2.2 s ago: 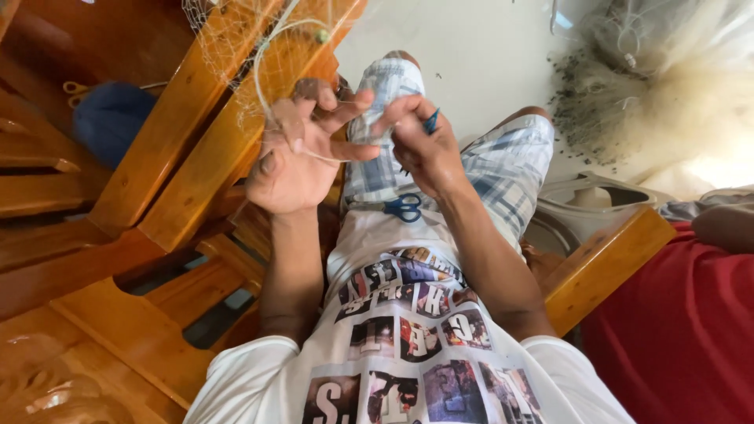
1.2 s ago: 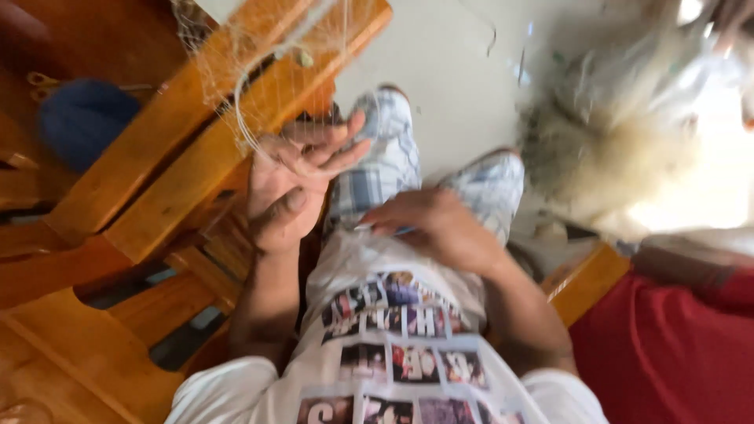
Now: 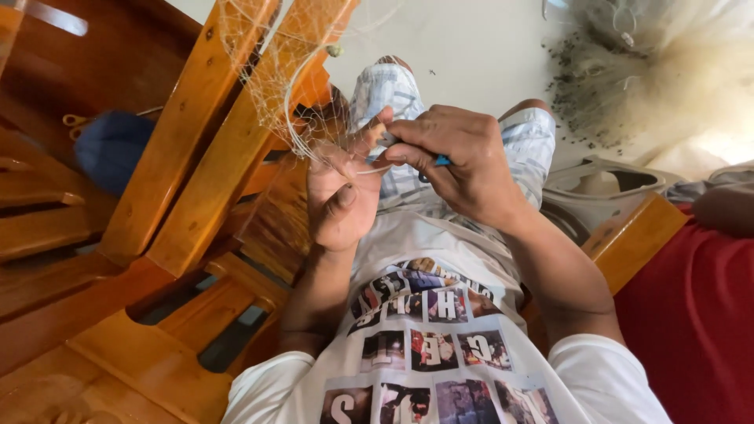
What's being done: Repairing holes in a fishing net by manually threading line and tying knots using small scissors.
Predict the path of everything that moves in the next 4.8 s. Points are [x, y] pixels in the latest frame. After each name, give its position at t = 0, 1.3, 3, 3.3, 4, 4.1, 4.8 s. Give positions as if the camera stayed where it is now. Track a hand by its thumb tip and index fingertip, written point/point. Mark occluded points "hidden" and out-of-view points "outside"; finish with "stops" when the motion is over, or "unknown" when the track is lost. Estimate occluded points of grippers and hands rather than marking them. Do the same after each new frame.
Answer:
blue-handled scissors: [422, 175] hidden hidden hidden [595, 298] [554, 277] [404, 268]
blue netting needle: [417, 152] [408, 157] hidden hidden hidden hidden [409, 227]
clear fishing net with white edge line: [295, 88] [286, 106] [270, 97] [291, 110] [287, 91] [285, 85] [257, 101]
left hand: [353, 193]/[351, 176] [327, 186]/[334, 167] [300, 172]/[320, 164] [325, 188]/[336, 192] [318, 160]/[334, 149] [331, 161]/[342, 154] [295, 176]/[295, 160]
right hand: [391, 147]/[381, 134] [385, 164]/[378, 146] unknown

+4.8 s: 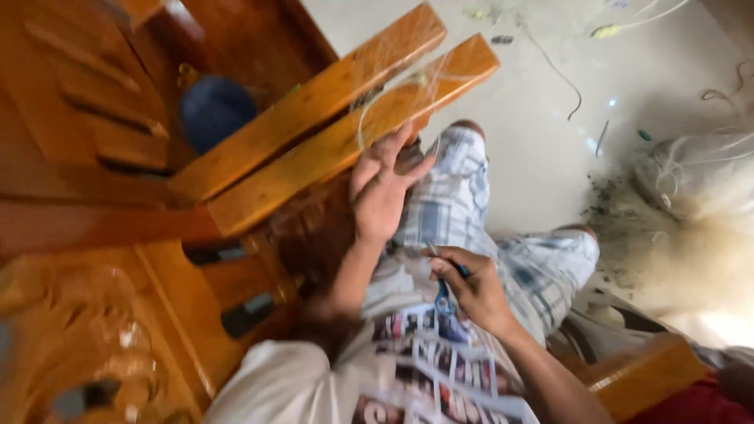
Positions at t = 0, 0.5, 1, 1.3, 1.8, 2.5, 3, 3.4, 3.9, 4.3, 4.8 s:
blue-handled scissors: [444, 297] [436, 227] hidden hidden hidden hidden hidden hidden hidden hidden [507, 197]
blue netting needle: [451, 264] [454, 205] [453, 199] [453, 193] [459, 207] [442, 222] [444, 223] [454, 216] [498, 229] [453, 250] [446, 245]
clear fishing net with white edge line: [395, 100] [395, 123] [401, 132] [404, 130] [398, 133] [392, 145] [397, 147] [400, 142] [423, 144] [428, 141] [423, 130]
left hand: [390, 175]/[395, 162] [383, 180]/[387, 166] [405, 195]/[412, 184] [410, 194]/[410, 183] [394, 189]/[397, 185] [397, 201]/[400, 198] [401, 198]/[404, 191] [411, 191]/[412, 186] [400, 191]/[434, 192] [408, 194]/[442, 190] [396, 186]/[417, 192]
right hand: [439, 269]/[429, 264] [428, 206]/[429, 200] [431, 198]/[431, 181] [441, 194]/[438, 171] [430, 204]/[432, 193] [417, 200]/[416, 186] [421, 195]/[425, 183] [434, 189]/[434, 180] [452, 207]/[468, 174] [449, 212]/[439, 198] [449, 202]/[438, 195]

